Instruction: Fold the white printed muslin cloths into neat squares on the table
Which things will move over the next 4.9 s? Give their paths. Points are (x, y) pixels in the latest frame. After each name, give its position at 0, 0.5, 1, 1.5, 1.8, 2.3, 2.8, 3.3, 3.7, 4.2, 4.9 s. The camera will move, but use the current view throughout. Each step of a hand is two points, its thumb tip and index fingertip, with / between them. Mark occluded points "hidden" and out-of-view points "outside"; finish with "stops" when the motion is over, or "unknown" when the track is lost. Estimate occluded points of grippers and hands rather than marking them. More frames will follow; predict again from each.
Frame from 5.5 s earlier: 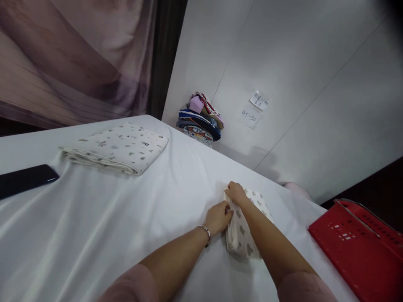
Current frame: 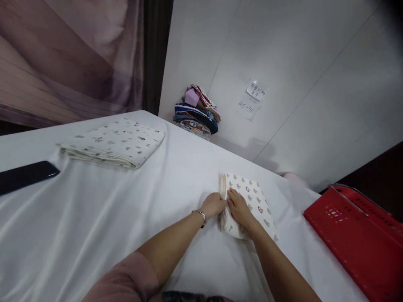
white muslin cloth with gray mushroom print: (247, 205) (248, 205) (249, 206) (250, 205) (249, 206) (249, 207) (249, 207) (248, 207) (246, 207) (250, 208) (257, 204)
left hand: (224, 203)/(223, 206) (229, 201)/(224, 209) (232, 223)/(223, 226) (226, 223)/(221, 227) (225, 223)/(222, 227) (224, 223)/(222, 229) (224, 224)/(222, 229) (225, 224)/(223, 229) (226, 220)/(221, 224) (234, 227)/(231, 231) (239, 185)/(240, 180)
right hand: (230, 200)/(227, 192) (233, 216)/(230, 205) (233, 217)/(230, 205) (235, 216)/(230, 205) (231, 216)/(226, 206) (227, 204)/(224, 195) (222, 197)/(224, 187) (223, 207)/(222, 197) (262, 222)/(265, 210) (274, 215)/(277, 209) (238, 230)/(242, 212)

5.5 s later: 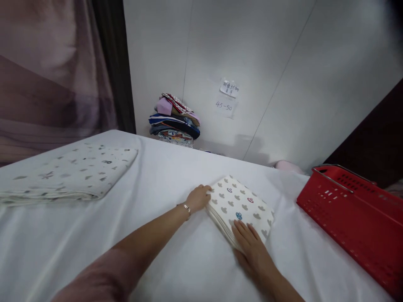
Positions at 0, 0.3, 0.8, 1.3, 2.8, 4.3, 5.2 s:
white muslin cloth with gray mushroom print: (238, 209) (235, 218) (236, 221) (233, 222) (239, 225) (238, 223) (237, 218)
left hand: (209, 197)/(212, 192) (203, 234)/(207, 225) (221, 225)/(221, 210) (220, 227)/(221, 211) (209, 188)/(212, 182) (219, 197)/(222, 191) (227, 214)/(221, 194)
right hand: (241, 250)/(232, 229) (263, 265)/(251, 244) (247, 210)/(250, 199) (241, 206)/(243, 197) (216, 201)/(213, 193) (214, 204)/(210, 192) (214, 208)/(211, 194)

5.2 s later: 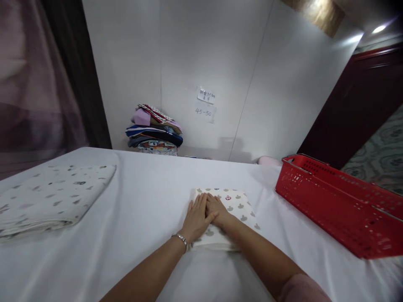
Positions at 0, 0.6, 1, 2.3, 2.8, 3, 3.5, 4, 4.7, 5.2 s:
white muslin cloth with gray mushroom print: (224, 215) (224, 215) (224, 215) (225, 215) (222, 217) (208, 215) (210, 218) (207, 216) (206, 225) (205, 225)
left hand: (214, 212)/(207, 195) (234, 225)/(231, 208) (236, 230)/(235, 212) (224, 218)/(222, 207) (200, 210)/(193, 199) (188, 197)/(180, 190) (188, 197)/(183, 196) (185, 185)/(181, 180) (184, 221)/(178, 214) (179, 248)/(175, 252)
right hand: (202, 210)/(198, 198) (245, 193)/(243, 196) (240, 186)/(241, 190) (245, 204)/(245, 197) (245, 220)/(248, 207) (241, 224)/(242, 209) (230, 206)/(231, 199) (227, 220)/(229, 221) (221, 228)/(218, 213) (188, 223)/(184, 220)

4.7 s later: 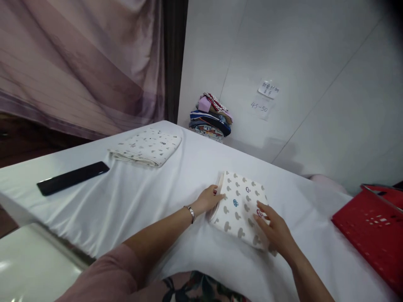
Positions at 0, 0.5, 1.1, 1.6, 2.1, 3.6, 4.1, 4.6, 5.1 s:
left hand: (224, 195)/(219, 188) (219, 212)/(214, 214) (220, 220)/(208, 221) (221, 217)/(215, 218) (220, 217)/(214, 218) (217, 217)/(210, 218) (218, 210)/(212, 220) stops
right hand: (257, 216)/(256, 203) (227, 198)/(223, 194) (224, 199)/(222, 195) (226, 201)/(219, 196) (226, 199)/(221, 200) (223, 200)/(214, 197) (223, 198)/(224, 186) (229, 182)/(229, 174) (226, 178)/(226, 173)

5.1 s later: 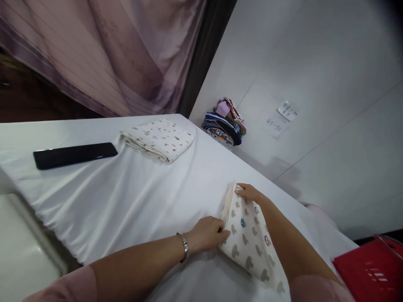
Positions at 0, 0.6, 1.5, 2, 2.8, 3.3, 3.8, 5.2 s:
white muslin cloth with gray mushroom print: (251, 237) (249, 233) (253, 228) (254, 228) (256, 230) stops
left hand: (228, 232)/(220, 239) (229, 231)/(220, 238) (231, 231)/(219, 237) (225, 248)/(216, 239) (227, 237)/(217, 233) (228, 236)/(217, 234) (230, 232)/(219, 233) (231, 231)/(220, 233)
right hand: (236, 191)/(235, 185) (238, 190)/(240, 183) (233, 212)/(233, 201) (234, 216)/(233, 204) (231, 229)/(229, 215) (230, 237)/(227, 221) (234, 238)/(228, 224) (232, 240)/(227, 223)

